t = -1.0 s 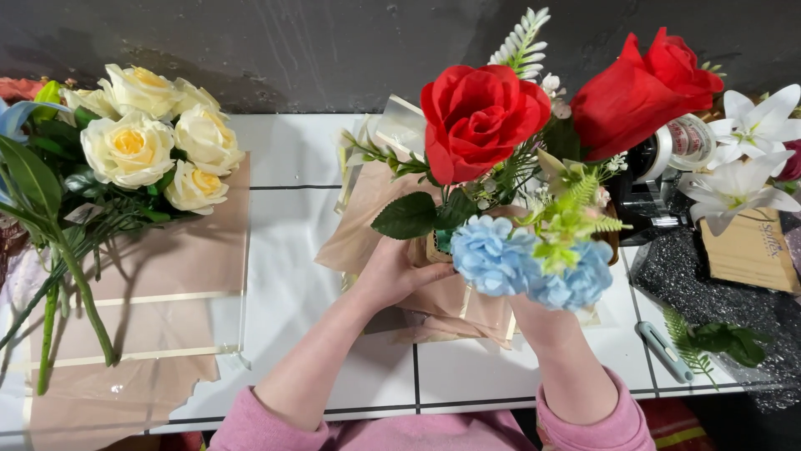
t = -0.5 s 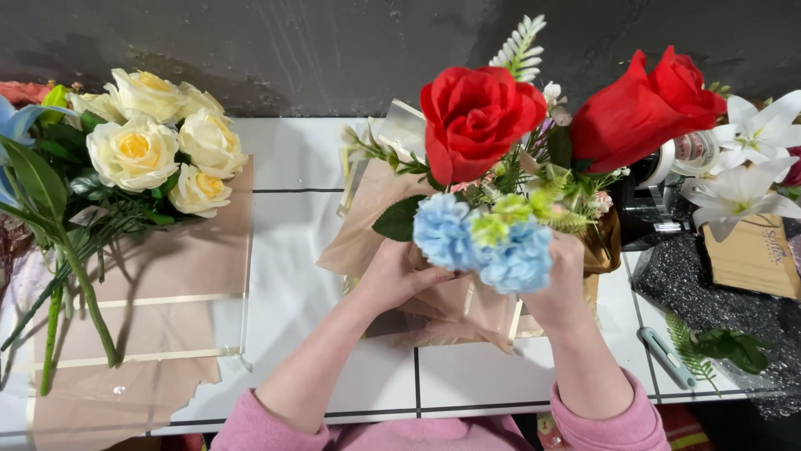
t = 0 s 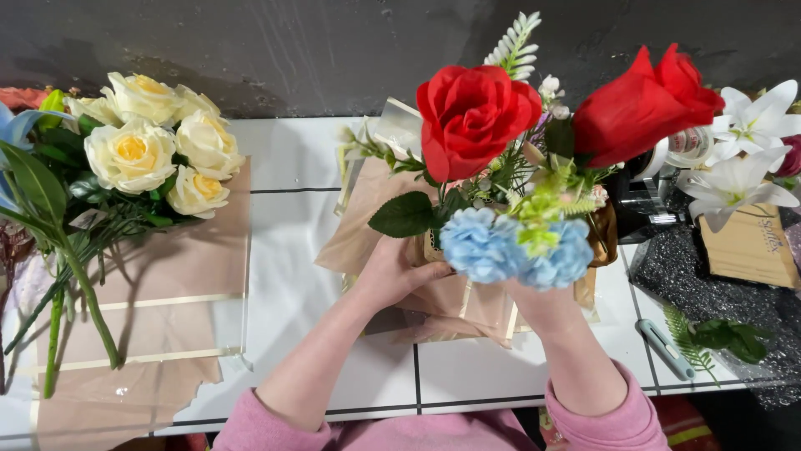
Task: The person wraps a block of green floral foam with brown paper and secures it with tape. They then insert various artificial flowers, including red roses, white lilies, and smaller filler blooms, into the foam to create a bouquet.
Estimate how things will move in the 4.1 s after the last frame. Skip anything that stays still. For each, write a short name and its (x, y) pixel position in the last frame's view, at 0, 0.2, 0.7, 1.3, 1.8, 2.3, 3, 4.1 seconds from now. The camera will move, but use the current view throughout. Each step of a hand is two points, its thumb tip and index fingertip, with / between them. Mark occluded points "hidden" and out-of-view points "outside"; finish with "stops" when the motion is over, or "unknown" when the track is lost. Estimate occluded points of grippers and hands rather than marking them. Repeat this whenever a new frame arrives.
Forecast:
blue artificial flower sprig: (517, 244) (485, 218) (460, 248) (584, 257) (529, 244) (515, 272) (447, 238) (530, 164)
left hand: (452, 271)/(436, 204) (451, 271)/(436, 208) (451, 269)/(440, 224) (446, 267)/(425, 198) (448, 266)/(430, 201) (449, 269)/(431, 201) (450, 267)/(438, 221) (456, 269)/(436, 201)
right hand: (492, 219)/(497, 219) (498, 214)/(502, 213) (493, 223)/(496, 222) (500, 233)/(500, 234) (483, 228)/(484, 230) (492, 232)/(492, 236) (493, 241)/(493, 245) (472, 208)/(472, 222)

